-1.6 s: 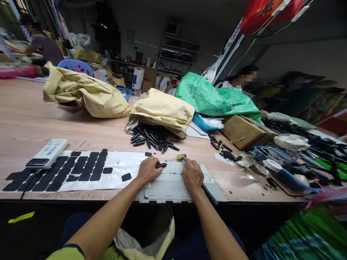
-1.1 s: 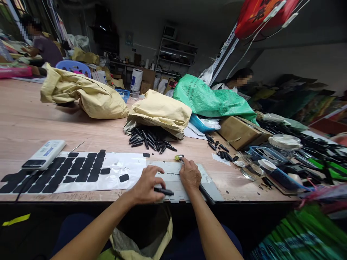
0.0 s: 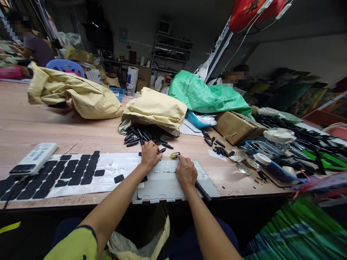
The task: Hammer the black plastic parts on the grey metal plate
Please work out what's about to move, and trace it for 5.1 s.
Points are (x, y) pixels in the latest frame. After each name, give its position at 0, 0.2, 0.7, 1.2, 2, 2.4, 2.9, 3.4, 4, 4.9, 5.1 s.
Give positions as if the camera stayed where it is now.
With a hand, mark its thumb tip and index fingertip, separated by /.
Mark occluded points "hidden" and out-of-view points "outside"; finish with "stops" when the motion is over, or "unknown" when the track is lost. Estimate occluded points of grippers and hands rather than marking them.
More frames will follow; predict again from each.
small hammer with yellow-tipped head and black grip: (176, 155) (176, 155) (172, 155) (164, 159) (173, 154) (174, 154) (174, 155) (174, 154) (173, 155) (173, 155) (173, 152)
black plastic part: (161, 151) (157, 164) (156, 165) (157, 165) (156, 165) (157, 192) hidden hidden hidden hidden hidden
black plastic part: (168, 146) (168, 146) (168, 146) (168, 146) (168, 146) (168, 146) (168, 146) (166, 151) (163, 158) (158, 164) (158, 164)
left hand: (160, 153)/(158, 152) (157, 165)/(156, 164) (157, 167)/(155, 166) (157, 167)/(155, 166) (156, 167)/(155, 167) (157, 196)/(157, 191) (156, 202)/(156, 197) (172, 151)/(173, 149) (158, 162)/(165, 160) (157, 166)/(158, 163) (157, 166)/(158, 163)
right hand: (181, 162)/(179, 156) (181, 162)/(179, 157) (176, 163)/(174, 157) (169, 168)/(166, 161) (179, 161)/(176, 156) (178, 161)/(177, 156) (178, 161)/(177, 156) (179, 161)/(177, 156) (178, 161)/(177, 156) (179, 161)/(177, 156) (176, 162)/(174, 155)

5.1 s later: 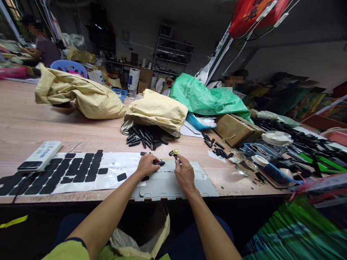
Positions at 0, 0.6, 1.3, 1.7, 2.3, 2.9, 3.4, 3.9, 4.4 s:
small hammer with yellow-tipped head and black grip: (174, 152) (166, 159) (176, 154) (176, 153) (176, 153) (177, 153) (176, 152) (176, 153) (170, 157)
black plastic part: (159, 163) (159, 163) (159, 163) (161, 186) hidden hidden hidden hidden hidden
black plastic part: hidden hidden hidden hidden hidden hidden (169, 146) (160, 165) (160, 165)
left hand: (158, 166)/(159, 162) (158, 165)/(159, 163) (160, 166)/(158, 163) (161, 190)/(161, 185) (171, 152)/(171, 147) (169, 143)/(170, 143) (167, 148)/(169, 147) (160, 168)/(161, 164) (159, 167)/(160, 165)
right hand: (177, 162)/(175, 155) (171, 168)/(168, 160) (181, 159)/(179, 154) (180, 159)/(179, 154) (180, 159)/(179, 155) (181, 159)/(179, 154) (180, 158)/(179, 154) (180, 158)/(178, 154) (175, 164)/(173, 158)

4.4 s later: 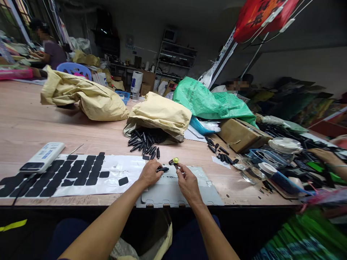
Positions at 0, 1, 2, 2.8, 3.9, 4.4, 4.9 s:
black plastic part: hidden hidden hidden (152, 160) (161, 167) stops
left hand: (162, 171)/(163, 169) (162, 172)/(163, 169) (152, 235)/(154, 228) (157, 161)/(156, 161) (160, 169)/(160, 166) stops

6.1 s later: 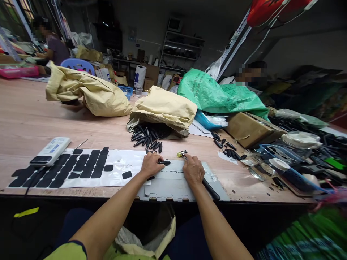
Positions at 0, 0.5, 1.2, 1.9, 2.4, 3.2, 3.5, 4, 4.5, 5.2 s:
small hammer with yellow-tipped head and black grip: (182, 154) (182, 154) (182, 153) (182, 153) (183, 154) (182, 154) (183, 154) (175, 162) (169, 163) (184, 156)
black plastic part: (164, 162) (158, 211) hidden hidden hidden hidden hidden hidden hidden hidden
left hand: (163, 165)/(163, 163) (157, 220)/(160, 214) (158, 149)/(165, 152) (163, 165)/(166, 162) (165, 165)/(166, 163) stops
right hand: (187, 160)/(185, 156) (187, 160)/(184, 155) (187, 160)/(185, 155) (187, 160)/(185, 155) (187, 160)/(185, 155) (187, 160)/(185, 155) (188, 161)/(185, 155) (180, 171)/(177, 163) (176, 172)/(172, 165) (188, 163)/(186, 158)

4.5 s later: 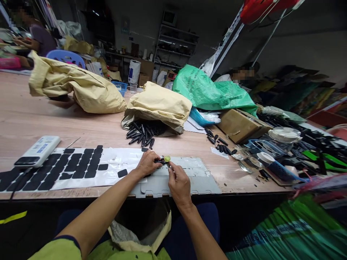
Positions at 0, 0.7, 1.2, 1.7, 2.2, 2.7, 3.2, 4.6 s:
small hammer with yellow-tipped head and black grip: (165, 160) (180, 152) (179, 153) (180, 152) (179, 153) (172, 156) (169, 156) (176, 150)
black plastic part: (159, 160) (161, 161) (154, 213) hidden hidden hidden hidden hidden
black plastic part: (152, 143) (152, 143) (152, 143) (154, 141) (161, 162) (160, 161) (160, 161) (168, 192)
left hand: (162, 164)/(162, 162) (162, 163)/(162, 161) (152, 224)/(156, 216) (157, 143)/(154, 143) (161, 163)/(160, 161) (161, 164)/(160, 160) (161, 164)/(160, 161) (164, 183)/(161, 192)
right hand: (173, 168)/(168, 161) (184, 159)/(182, 153) (184, 159)/(182, 154) (184, 159)/(182, 153) (184, 159)/(182, 154) (176, 164)/(173, 158) (174, 164)/(170, 157) (181, 156)/(180, 151)

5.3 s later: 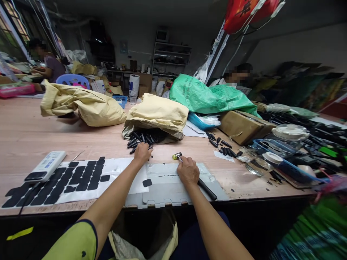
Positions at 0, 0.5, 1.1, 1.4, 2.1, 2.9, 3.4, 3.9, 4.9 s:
small hammer with yellow-tipped head and black grip: (177, 156) (178, 156) (177, 155) (177, 155) (176, 155) (162, 158) (156, 163) (171, 160) (170, 159)
black plastic part: (150, 147) (154, 153) (155, 166) (155, 166) (155, 165) (156, 165) (153, 166) (157, 164) (155, 164)
left hand: (151, 149)/(150, 149) (156, 153)/(154, 156) (155, 168)/(158, 165) (156, 168)/(158, 165) (156, 168)/(158, 165) (156, 168)/(159, 165) (155, 169)/(154, 154) (155, 162)/(159, 161) (153, 159)/(158, 160)
right hand: (182, 163)/(181, 157) (182, 162)/(181, 157) (182, 162)/(181, 157) (182, 162)/(181, 157) (181, 162)/(177, 156) (169, 166)/(165, 160) (164, 169)/(159, 162) (177, 165)/(174, 160) (176, 165)/(174, 160)

